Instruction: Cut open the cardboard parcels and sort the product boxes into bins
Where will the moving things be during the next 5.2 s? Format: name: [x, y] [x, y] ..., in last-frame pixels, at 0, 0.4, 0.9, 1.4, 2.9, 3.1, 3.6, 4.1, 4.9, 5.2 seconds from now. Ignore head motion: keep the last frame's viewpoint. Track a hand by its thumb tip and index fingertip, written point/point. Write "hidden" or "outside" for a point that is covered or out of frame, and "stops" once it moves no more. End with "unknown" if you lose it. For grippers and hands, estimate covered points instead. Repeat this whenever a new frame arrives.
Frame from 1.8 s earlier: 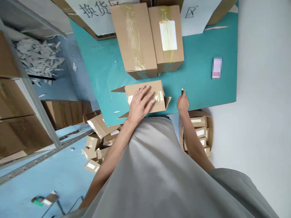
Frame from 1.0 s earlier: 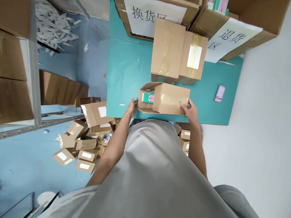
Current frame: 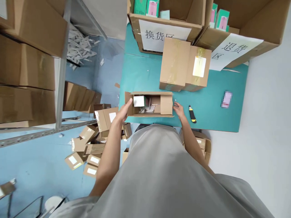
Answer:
green and pink product box: [141, 101] [145, 103] [145, 103] [146, 102] [170, 97] [172, 98] [170, 97] [154, 92] [157, 82] [168, 83]
left hand: [133, 97]/[136, 99] [140, 98]/[136, 98] [146, 111]/[143, 97] [143, 106]/[148, 97] [152, 106]/[163, 108] [158, 109]/[163, 106] [155, 105]/[151, 100] [127, 54]/[138, 68] [160, 103]/[151, 93] [163, 107]/[156, 96]
right hand: [171, 104]/[172, 102] [170, 108]/[173, 106] [166, 114]/[171, 95] [164, 111]/[167, 95] [184, 84]/[183, 82] [185, 83]/[183, 80] [185, 84]/[185, 82] [163, 109]/[168, 101] [169, 101]/[173, 93] [165, 101]/[175, 92]

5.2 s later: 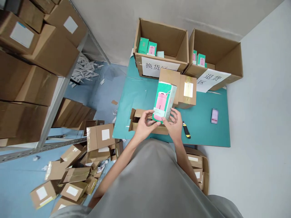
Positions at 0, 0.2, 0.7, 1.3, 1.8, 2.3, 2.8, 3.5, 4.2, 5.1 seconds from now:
green and pink product box: [164, 102] [163, 105] [160, 104] [162, 108] [165, 110] [161, 121] [172, 111] [169, 107] [175, 104] [166, 25]
left hand: [160, 122]/[153, 113] [157, 121]/[154, 114] [162, 123]/[151, 112] [160, 123]/[151, 113] [146, 110]/[149, 110] [143, 109]/[148, 108] [164, 120]/[160, 111] [171, 92]/[164, 86] [170, 111]/[170, 103] [167, 37]/[165, 35]
right hand: [162, 117]/[169, 109] [165, 118]/[169, 111] [159, 115]/[169, 104] [167, 108]/[175, 97] [165, 114]/[173, 105] [158, 135]/[167, 128] [188, 105]/[180, 102] [176, 114]/[166, 118] [184, 95]/[181, 91] [162, 37]/[166, 35]

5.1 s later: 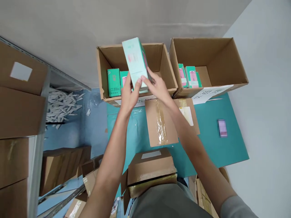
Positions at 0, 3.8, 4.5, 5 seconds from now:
green and pink product box: [136, 63] [142, 80] stops
long taped cardboard parcel: [161, 123] [161, 123] [164, 125] [158, 151]
left hand: [142, 78]/[140, 69] [145, 172]/[143, 164] [161, 145]/[151, 136] [148, 174]/[138, 165]
right hand: [136, 76]/[141, 65] [154, 171]/[154, 166] [177, 140]/[176, 137] [169, 171]/[167, 167]

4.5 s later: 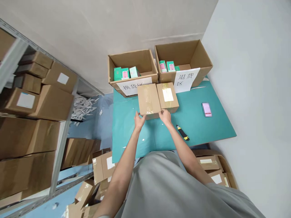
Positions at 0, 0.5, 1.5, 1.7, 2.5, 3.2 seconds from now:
long taped cardboard parcel: [149, 101] [144, 119] [145, 137] [142, 133] [143, 130] [141, 127]
left hand: [147, 114]/[140, 110] [137, 136]/[131, 134] [132, 152]/[133, 149] [128, 147]/[129, 145] [127, 144]/[130, 143] [127, 143]/[124, 139]
right hand: [160, 111]/[159, 111] [153, 134]/[152, 132] [168, 138]/[167, 136] [165, 136]/[165, 132] [166, 135]/[166, 134] [163, 134]/[164, 131]

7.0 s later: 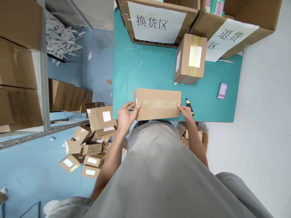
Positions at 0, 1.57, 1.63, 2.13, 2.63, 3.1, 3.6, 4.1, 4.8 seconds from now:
long taped cardboard parcel: [158, 104] [150, 100] [151, 98] [166, 99] [159, 101] [154, 101] [169, 98] [166, 100] [145, 102]
left hand: [140, 105]/[139, 105] [136, 97]/[131, 94] [134, 96]/[132, 95] [145, 97]/[142, 98] [143, 98]/[139, 96] [137, 100]/[134, 99] [171, 104]/[165, 98] [164, 104]/[160, 97] [123, 99]/[124, 103]
right hand: [177, 103]/[180, 111] [165, 97]/[160, 91] [165, 96]/[161, 91] [189, 98]/[191, 94] [180, 100]/[179, 93] [174, 100]/[171, 97] unknown

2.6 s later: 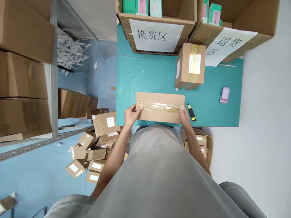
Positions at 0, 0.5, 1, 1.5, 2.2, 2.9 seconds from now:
long taped cardboard parcel: [160, 108] [155, 108] [170, 106] [167, 106] [147, 109] [138, 110]
left hand: [144, 106]/[141, 104] [139, 108]/[136, 106] [171, 112]/[166, 105] [165, 112]/[160, 105] [125, 107]/[127, 111] [115, 108]/[115, 109]
right hand: [181, 107]/[180, 100] [175, 106]/[172, 103] unknown

